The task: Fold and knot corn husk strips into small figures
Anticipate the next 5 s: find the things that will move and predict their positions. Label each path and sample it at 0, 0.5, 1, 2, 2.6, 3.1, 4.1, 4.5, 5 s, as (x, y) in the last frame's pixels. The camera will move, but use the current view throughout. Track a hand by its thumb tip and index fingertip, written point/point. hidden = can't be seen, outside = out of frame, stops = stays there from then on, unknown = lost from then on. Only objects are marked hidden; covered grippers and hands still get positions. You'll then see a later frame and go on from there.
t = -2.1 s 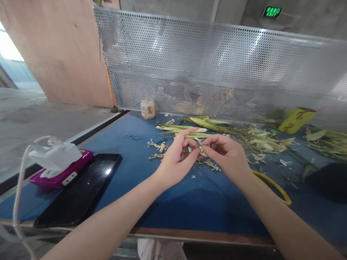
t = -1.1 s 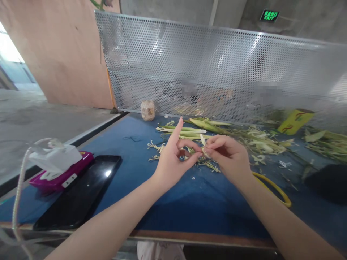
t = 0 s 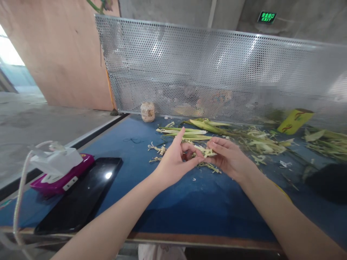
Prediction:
knotted corn husk figure: (207, 152) (205, 152) (204, 156) (197, 150) (202, 154) (204, 153) (198, 149) (201, 149) (196, 150)
left hand: (204, 158)/(184, 127) (207, 160)/(178, 124) (207, 164)/(185, 127) (199, 153)/(189, 128) (201, 160)/(196, 132) (203, 160)/(197, 132) (196, 144)/(190, 130) (195, 143)/(190, 128) (201, 154)/(188, 130)
right hand: (208, 143)/(210, 144) (208, 145)/(210, 144) (206, 144)/(209, 144) (204, 152)/(195, 147) (207, 153)/(205, 155) (206, 149)/(205, 151) (205, 151)/(195, 149) (209, 148)/(199, 145) (206, 149)/(198, 150)

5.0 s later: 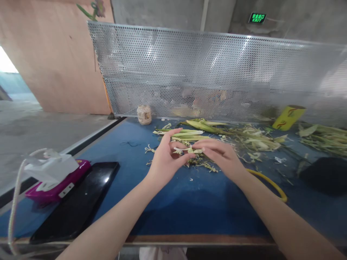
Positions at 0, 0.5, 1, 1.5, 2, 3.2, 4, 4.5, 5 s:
knotted corn husk figure: (191, 151) (192, 156) (196, 159) (194, 153) (198, 157) (198, 154) (192, 156) stops
left hand: (196, 155)/(182, 131) (198, 160)/(185, 133) (197, 166)/(190, 136) (196, 157)/(184, 132) (197, 157)/(191, 135) (190, 154)/(187, 130) (191, 149)/(186, 136) (190, 153)/(176, 124) (188, 151)/(173, 123)
right hand: (201, 149)/(192, 151) (195, 151)/(195, 154) (194, 149)/(196, 155) (195, 150)/(193, 148) (199, 156)/(205, 165) (200, 147)/(206, 157) (195, 155)/(195, 161) (190, 158)/(192, 156) (190, 160)/(194, 160)

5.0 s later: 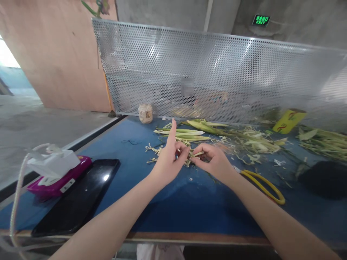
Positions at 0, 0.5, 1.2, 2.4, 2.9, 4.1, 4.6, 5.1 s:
left hand: (189, 150)/(175, 122) (187, 145)/(176, 125) (190, 149)/(186, 131) (191, 153)/(197, 145) (192, 151)/(195, 144) (192, 150)/(184, 135) (191, 151)/(181, 127) (190, 149)/(173, 127)
right hand: (191, 159)/(194, 159) (192, 154)/(199, 156) (195, 158)/(208, 168) (193, 147)/(201, 161) (196, 145)/(205, 159) (194, 151)/(191, 154) (198, 153)/(192, 151) (197, 153)/(194, 155)

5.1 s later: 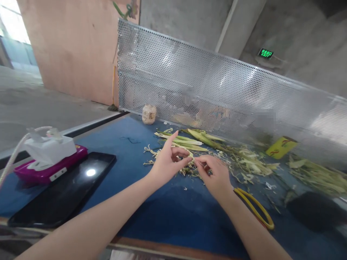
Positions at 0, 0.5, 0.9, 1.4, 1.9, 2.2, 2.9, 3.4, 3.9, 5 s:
knotted corn husk figure: (192, 159) (192, 159) (191, 162) (193, 162) (198, 163) (199, 163) (194, 162) (191, 163) (196, 160) (193, 161)
left hand: (192, 158)/(177, 133) (193, 158)/(182, 135) (194, 161)/(183, 137) (190, 163)/(191, 140) (191, 164)/(191, 135) (192, 163)/(186, 132) (194, 158)/(177, 130) (193, 154)/(168, 130) (195, 165)/(167, 131) (191, 167)/(175, 138)
right hand: (197, 163)/(194, 164) (196, 164)/(193, 166) (196, 163)/(195, 170) (196, 160)/(199, 169) (203, 156)/(206, 164) (204, 154)/(207, 161) (196, 162)/(192, 166) (190, 163)/(189, 170) (196, 158)/(192, 162) (192, 162)/(194, 164)

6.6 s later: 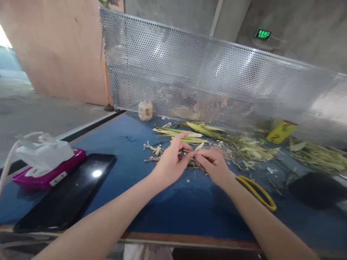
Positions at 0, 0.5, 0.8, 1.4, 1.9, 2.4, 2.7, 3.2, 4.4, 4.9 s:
left hand: (192, 153)/(189, 134) (191, 153)/(179, 127) (190, 152)/(180, 127) (188, 155)/(190, 134) (192, 156)/(184, 135) (195, 157)/(187, 143) (194, 157)/(188, 137) (190, 156)/(190, 134) (189, 151)/(184, 143) (190, 149)/(184, 136)
right hand: (196, 156)/(202, 168) (195, 155)/(197, 166) (197, 152)/(195, 163) (191, 156)/(189, 159) (193, 152)/(195, 156) (194, 150)/(195, 158) (196, 149)/(196, 163) (192, 155)/(196, 163) (190, 157)/(193, 152) (195, 148)/(194, 155)

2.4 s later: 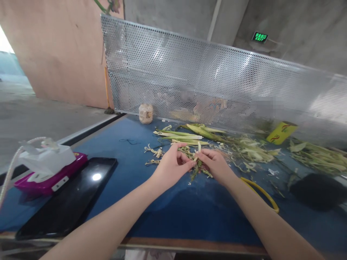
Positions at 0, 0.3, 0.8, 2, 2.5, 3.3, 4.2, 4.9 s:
knotted corn husk figure: (197, 159) (199, 160) (195, 160) (193, 155) (194, 154) (190, 154) (193, 160) (193, 159)
left hand: (196, 160)/(188, 145) (195, 159)/(189, 139) (191, 158)/(191, 137) (190, 154)/(184, 145) (191, 152)/(184, 139) (192, 150)/(179, 131) (197, 155)/(182, 136) (203, 154)/(192, 139)
right hand: (195, 152)/(196, 161) (197, 152)/(197, 166) (193, 158)/(197, 166) (191, 159)/(194, 155) (195, 151)/(195, 157) (189, 160)/(184, 152) (196, 156)/(192, 158) (197, 164)/(200, 167)

